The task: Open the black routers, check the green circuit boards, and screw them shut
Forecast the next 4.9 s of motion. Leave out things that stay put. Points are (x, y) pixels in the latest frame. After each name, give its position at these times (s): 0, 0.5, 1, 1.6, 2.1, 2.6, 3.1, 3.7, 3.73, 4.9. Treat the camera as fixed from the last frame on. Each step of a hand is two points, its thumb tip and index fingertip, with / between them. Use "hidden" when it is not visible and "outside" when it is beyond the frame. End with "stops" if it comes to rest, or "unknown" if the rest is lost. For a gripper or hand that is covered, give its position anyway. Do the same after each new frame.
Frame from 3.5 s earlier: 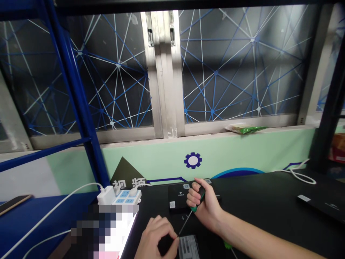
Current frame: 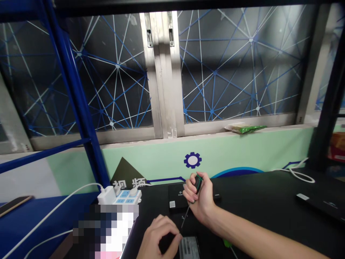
black and dark green screwdriver: (191, 201) (190, 202) (193, 195) (194, 192) (198, 185) (199, 182) (194, 187) (194, 193) (194, 193) (196, 196)
black router cover with white label: (189, 248) (189, 248) (189, 248) (189, 247) (187, 239) (187, 237) (188, 244) (188, 248) stops
left hand: (181, 233)/(179, 243) (181, 232)/(180, 243) outside/(189, 228) outside/(191, 228) outside/(184, 221) outside/(184, 220) outside/(187, 229) outside/(189, 236) outside/(189, 236) outside/(188, 239)
right hand: (196, 173)/(197, 185) (189, 172)/(194, 184) (186, 173)/(194, 184) (188, 169)/(197, 182) (196, 162)/(204, 174) (197, 157)/(206, 169) (184, 164)/(189, 178) (182, 170)/(191, 181) (182, 170)/(192, 181) (189, 175)/(193, 180)

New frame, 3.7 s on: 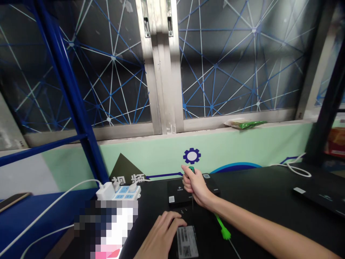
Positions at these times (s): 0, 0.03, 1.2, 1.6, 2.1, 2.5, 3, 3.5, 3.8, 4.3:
black and dark green screwdriver: (192, 189) (192, 188) (195, 191) (194, 194) (194, 195) (193, 193) (196, 187) (201, 206) (205, 229) (211, 233)
left hand: outside/(188, 229) outside/(188, 229) outside/(186, 233) outside/(187, 233) outside/(189, 231) outside/(187, 224) outside/(188, 229) (171, 222)/(174, 219) (162, 220)/(163, 231) (161, 222)/(162, 235)
right hand: (181, 165)/(190, 176) (181, 165)/(190, 176) (187, 170)/(192, 175) (186, 173)/(191, 178) (184, 170)/(190, 178) (182, 170)/(189, 180) (189, 162)/(194, 172) (183, 182)/(191, 191) (184, 198)/(195, 208) (188, 206)/(197, 213)

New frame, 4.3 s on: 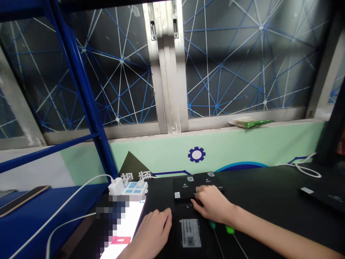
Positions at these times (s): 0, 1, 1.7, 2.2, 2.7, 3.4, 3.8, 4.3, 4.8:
black router cover with white label: (190, 233) (190, 233) (192, 231) (191, 227) (192, 210) (178, 192) stops
left hand: (168, 214)/(169, 226) (170, 217)/(168, 231) (171, 216)/(172, 222) (170, 215)/(170, 226) (171, 216)/(169, 232) (172, 221)/(168, 241) (171, 221)/(169, 239) (170, 223)/(167, 242) (172, 226)/(166, 243)
right hand: (193, 200)/(202, 208) outside/(186, 220) outside/(189, 222) outside/(187, 219) (201, 236)/(188, 202) (183, 209)/(175, 189) (191, 207)/(185, 198) (205, 231)/(202, 229) (205, 227)/(201, 227)

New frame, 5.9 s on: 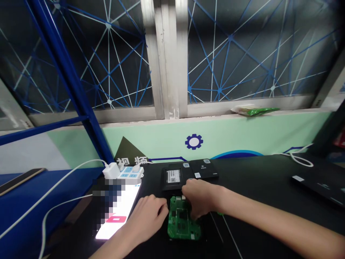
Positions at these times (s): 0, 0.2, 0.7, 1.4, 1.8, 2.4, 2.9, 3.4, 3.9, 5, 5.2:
green circuit board: (183, 219) (184, 218) (184, 218) (183, 220) (186, 218) (195, 207) (188, 219) (184, 221) stops
left hand: (163, 203)/(159, 218) (162, 203)/(160, 216) (162, 199)/(160, 212) (163, 202)/(162, 212) (168, 201)/(161, 217) (167, 204)/(159, 218) (163, 208)/(160, 219) (163, 211)/(161, 219) (163, 211)/(157, 224) (166, 212)/(157, 229) (164, 214)/(160, 231)
right hand: (196, 219)/(192, 204) (196, 219)/(190, 204) (198, 218)/(194, 205) (199, 218)/(195, 211) (198, 216)/(195, 210) (199, 203)/(199, 202) (200, 217)/(197, 214) (198, 218)/(195, 214) (198, 223)/(195, 218) (198, 219)/(197, 217) (198, 217)/(196, 214)

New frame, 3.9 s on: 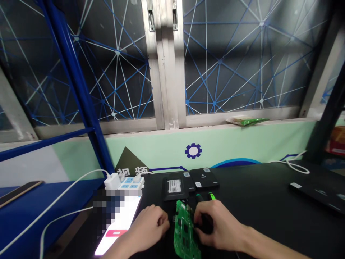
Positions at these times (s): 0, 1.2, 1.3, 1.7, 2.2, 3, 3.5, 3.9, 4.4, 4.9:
black router base shell: (181, 235) (181, 235) (181, 235) (181, 235) (181, 235) (181, 235) (190, 236) stops
left hand: (165, 221)/(160, 235) (168, 223)/(160, 240) (167, 225)/(163, 242) (167, 231)/(167, 246) (168, 229)/(166, 245) (174, 224)/(165, 243) (176, 222)/(175, 226) unknown
right hand: (201, 233)/(198, 228) (201, 230)/(200, 227) (201, 227)/(198, 223) (202, 227)/(199, 223) (203, 227)/(200, 223) (202, 224)/(200, 223) (199, 223)/(198, 221) stops

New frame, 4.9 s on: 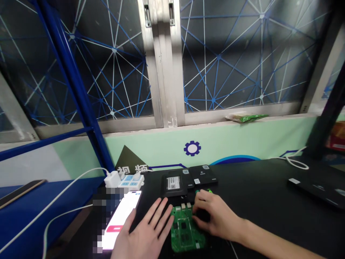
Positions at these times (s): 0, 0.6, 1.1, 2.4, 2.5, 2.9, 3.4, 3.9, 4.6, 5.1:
black router cover with white label: (174, 184) (174, 184) (173, 184) (188, 218) (188, 219) (187, 221) stops
left hand: (142, 204)/(163, 195) (146, 213)/(156, 196) (152, 221)/(147, 209) (136, 200)/(153, 191) (137, 206)/(154, 196) (137, 207)/(155, 198) (137, 207)/(155, 198) (138, 206)/(156, 197) (138, 207)/(155, 197) (146, 217)/(155, 196)
right hand: (197, 217)/(195, 216) (197, 211)/(195, 211) (178, 201)/(173, 175) (198, 253)/(183, 208) (199, 256)/(183, 209) outside/(181, 211) outside/(180, 212) outside/(180, 213) (192, 254)/(176, 214) (192, 253)/(176, 217)

